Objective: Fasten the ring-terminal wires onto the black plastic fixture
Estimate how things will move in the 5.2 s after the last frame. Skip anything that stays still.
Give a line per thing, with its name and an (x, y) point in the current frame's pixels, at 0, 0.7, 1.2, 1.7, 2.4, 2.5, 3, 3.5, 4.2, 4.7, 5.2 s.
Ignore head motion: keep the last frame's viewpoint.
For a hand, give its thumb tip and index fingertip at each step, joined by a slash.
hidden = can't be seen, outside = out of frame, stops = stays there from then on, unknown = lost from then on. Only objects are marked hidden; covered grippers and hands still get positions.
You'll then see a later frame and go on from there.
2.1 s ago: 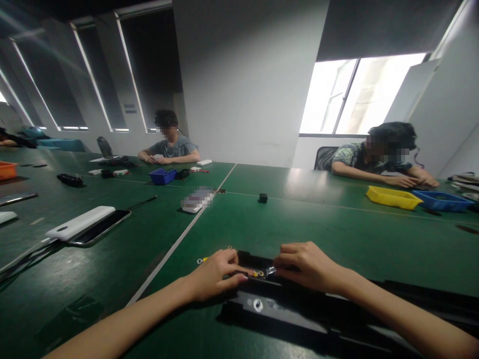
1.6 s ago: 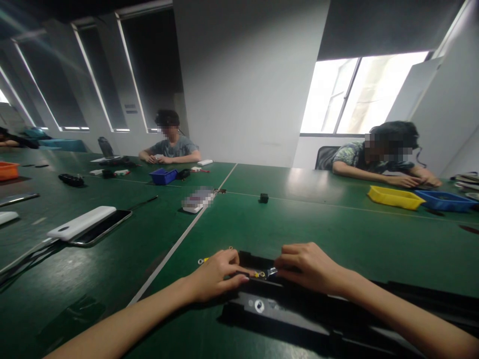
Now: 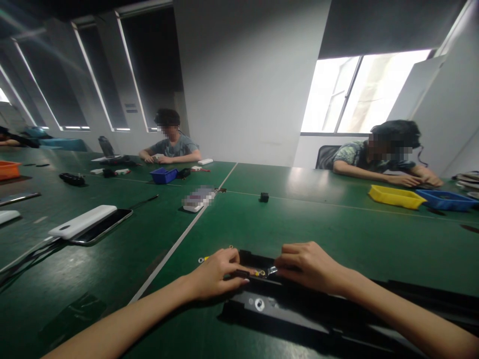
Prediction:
right hand: (279, 270)/(278, 270) (279, 271)/(278, 270) (279, 272)/(277, 270) (279, 270)/(277, 269) (277, 268)/(274, 266) (277, 268)/(274, 263) (277, 267)/(279, 259) (276, 265)/(278, 260) (279, 265)/(277, 264) stops

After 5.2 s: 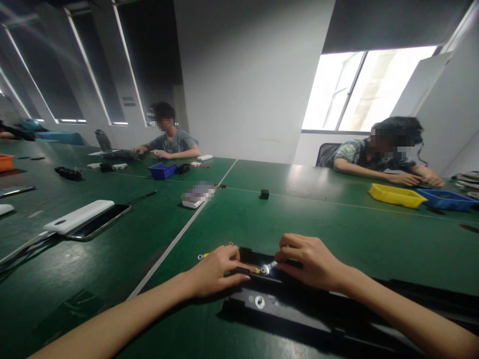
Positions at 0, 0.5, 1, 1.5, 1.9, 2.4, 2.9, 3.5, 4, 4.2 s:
left hand: (247, 279)/(258, 270) (247, 278)/(257, 270) (248, 278)/(257, 270) (246, 272)/(256, 269) (241, 276)/(256, 270) (239, 276)/(258, 269) (243, 276)/(256, 269) (246, 276)/(254, 270) (245, 270)/(256, 270) (245, 267)/(250, 274)

